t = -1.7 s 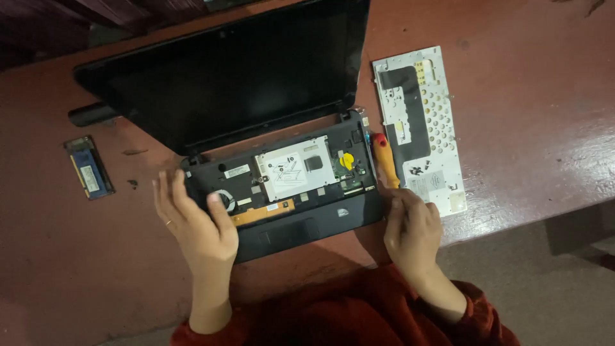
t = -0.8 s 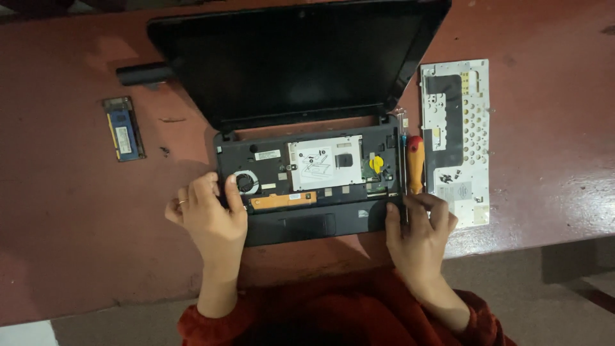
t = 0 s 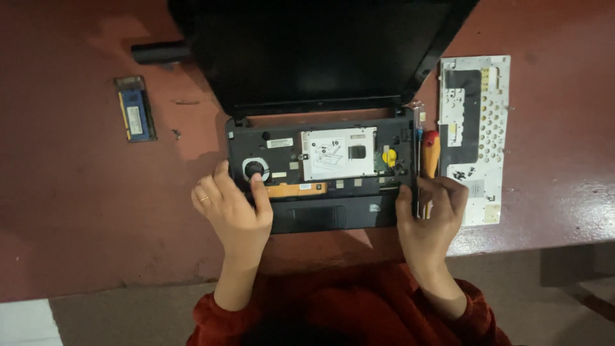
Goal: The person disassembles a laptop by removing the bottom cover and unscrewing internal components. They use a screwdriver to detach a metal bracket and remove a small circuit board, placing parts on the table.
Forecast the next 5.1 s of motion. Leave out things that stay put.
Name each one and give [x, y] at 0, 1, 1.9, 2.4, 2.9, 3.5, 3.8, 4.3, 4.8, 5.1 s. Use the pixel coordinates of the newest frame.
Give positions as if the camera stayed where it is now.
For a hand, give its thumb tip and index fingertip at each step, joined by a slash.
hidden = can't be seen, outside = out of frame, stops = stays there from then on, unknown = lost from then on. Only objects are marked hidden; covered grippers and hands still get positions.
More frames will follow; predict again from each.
black laptop palmrest cover with touchpad: [322, 174] [322, 174] [322, 174] [322, 174] [322, 177] [321, 177] [329, 175] [339, 194] [284, 180] [364, 203]
thin clear and blue screwdriver: [419, 145] [419, 145] [419, 145] [419, 145] [417, 151] [532, 144] [523, 143] [539, 184] [415, 165] hidden
left hand: [256, 177]/[228, 164] [254, 178]/[226, 164] [416, 225]/[394, 192] [422, 225]/[397, 192] [424, 230]/[400, 194] [428, 235]/[399, 194] [444, 242]/[408, 198] [436, 345]/[388, 248] outside/[226, 236] [226, 197]/[324, 184]
right hand: [408, 187]/[418, 181] [415, 189]/[414, 185] [419, 187]/[414, 183] [418, 183]/[417, 183] [413, 121]/[426, 125] [556, 152]/outside [533, 154]/[596, 153] [545, 180]/[595, 163] [431, 160]/[433, 125] [550, 249]/[530, 173]

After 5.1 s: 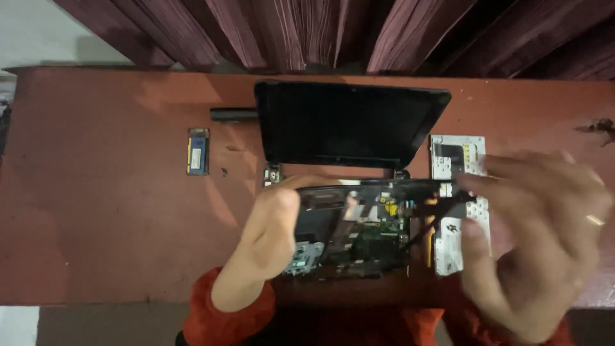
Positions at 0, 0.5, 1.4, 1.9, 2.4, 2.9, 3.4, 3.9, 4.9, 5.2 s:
black laptop palmrest cover with touchpad: [370, 216] [360, 212] [354, 212] [302, 172] [326, 200] [341, 215] [337, 209] stops
yellow screwdriver with red cap: [430, 235] [430, 235] [430, 235] [430, 235] [430, 235] [430, 235] [430, 235] [430, 235] [381, 211] [377, 215]
left hand: [290, 183]/[344, 193] [363, 216]/[371, 190] [359, 215]/[367, 195] [195, 167]/[190, 141] [278, 244]/[239, 205] [261, 231]/[260, 223] [306, 282]/[273, 211] [319, 262]/[301, 215] [323, 256]/[302, 212] [323, 258]/[302, 212]
right hand: [472, 216]/[464, 181] [390, 204]/[383, 187] [389, 214]/[382, 197] [430, 205]/[447, 166] [359, 280]/[391, 212] [378, 272]/[398, 214] [392, 268]/[416, 214] [432, 215]/[446, 187] [407, 244]/[436, 247] [399, 254]/[424, 249]

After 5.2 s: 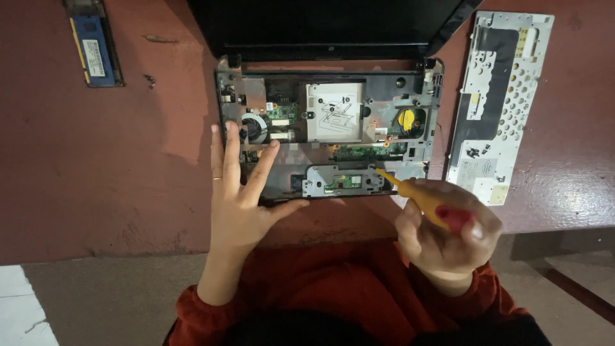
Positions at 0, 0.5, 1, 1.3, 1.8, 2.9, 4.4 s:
yellow screwdriver with red cap: [429, 200] [410, 219] [419, 207] [423, 194] [419, 192] [409, 180] [421, 182]
left hand: [309, 201]/[278, 143] [311, 200]/[278, 143] [311, 199]/[277, 142] [310, 199]/[276, 143] [308, 197]/[278, 145] [421, 209]/[414, 174] [414, 196]/[423, 172]
right hand: [414, 203]/[469, 218] [398, 218]/[438, 248] [405, 208]/[452, 232] [409, 189]/[465, 208] [409, 217]/[423, 222] [416, 214]/[422, 191] [433, 217]/[434, 180]

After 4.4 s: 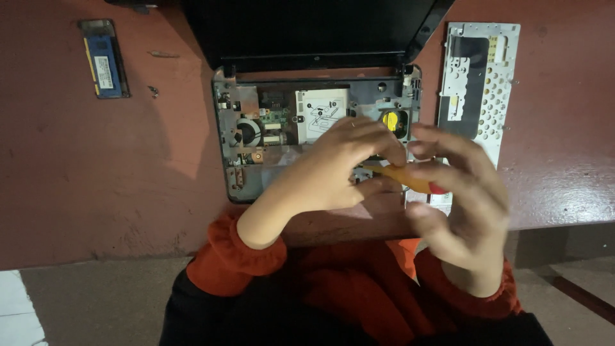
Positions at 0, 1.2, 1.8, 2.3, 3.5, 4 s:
yellow screwdriver with red cap: [406, 178] [448, 185] [461, 185] [462, 181] [372, 186] [355, 192]
left hand: [396, 188]/[402, 164] [349, 173]/[359, 168] [352, 161]/[349, 165] [340, 170]/[347, 157] [236, 174]/[249, 174] [229, 177]/[250, 169]
right hand: [409, 202]/[408, 168] [463, 214]/[485, 203] [479, 199]/[506, 204] [480, 193]/[509, 198] [373, 194]/[391, 192] [359, 189]/[368, 192]

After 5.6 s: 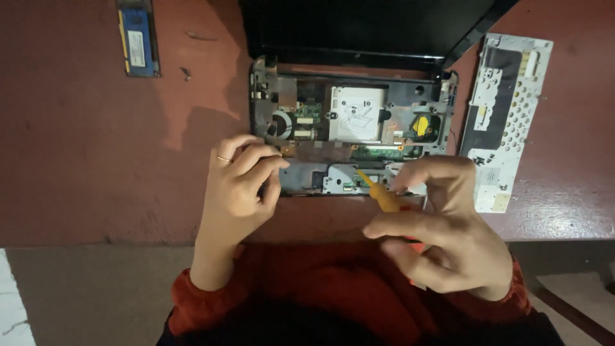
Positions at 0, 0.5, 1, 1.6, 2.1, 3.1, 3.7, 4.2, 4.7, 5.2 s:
yellow screwdriver with red cap: [387, 202] [391, 202] [403, 199] [395, 200] [396, 187] [415, 188] [434, 191] [389, 196] [370, 198] [347, 207]
left hand: [273, 166]/[284, 167] [372, 203]/[399, 198] [379, 192]/[400, 177] [390, 204]/[381, 180] [387, 197]/[386, 174] [349, 177]/[345, 161] [338, 171]/[333, 168] [281, 174]/[277, 178] [278, 172]/[275, 173] [276, 176]/[274, 174]
right hand: [388, 236]/[372, 235] [410, 218]/[389, 217] [418, 210]/[391, 193] [383, 225]/[391, 186] [392, 219]/[393, 189] [421, 199]/[428, 194] [442, 203]/[469, 202] [404, 210]/[419, 206] [380, 214]/[393, 213] [342, 223]/[347, 213]

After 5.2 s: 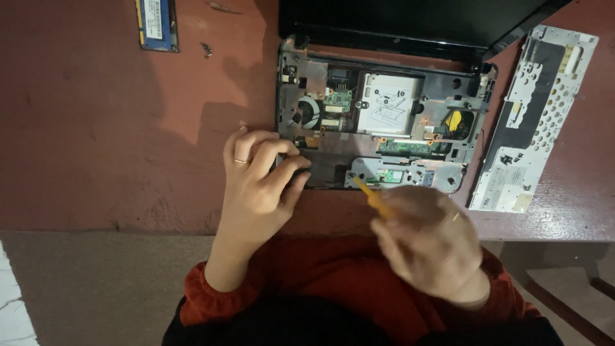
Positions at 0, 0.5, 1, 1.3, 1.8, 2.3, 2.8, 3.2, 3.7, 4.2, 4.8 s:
yellow screwdriver with red cap: [381, 206] [380, 210] [390, 215] [405, 216] [400, 210] [399, 211] [402, 206] [399, 209] [403, 215] [404, 201] [424, 209]
left hand: [306, 168]/[304, 167] [310, 170]/[305, 164] [311, 169]/[309, 166] [348, 204]/[336, 170] [397, 222]/[384, 201] [402, 231]/[394, 185] [397, 213]/[403, 191] [396, 199]/[379, 189] [394, 198]/[389, 183] [394, 203]/[388, 167] [354, 184]/[350, 171]
right hand: [377, 223]/[380, 211] [398, 253]/[403, 274] [417, 250]/[408, 267] [421, 243]/[421, 269] [398, 257]/[393, 241] [398, 244]/[395, 218] [406, 237]/[405, 205] [387, 257]/[389, 206] [383, 257]/[389, 196] [372, 245]/[393, 206] [426, 227]/[442, 224]

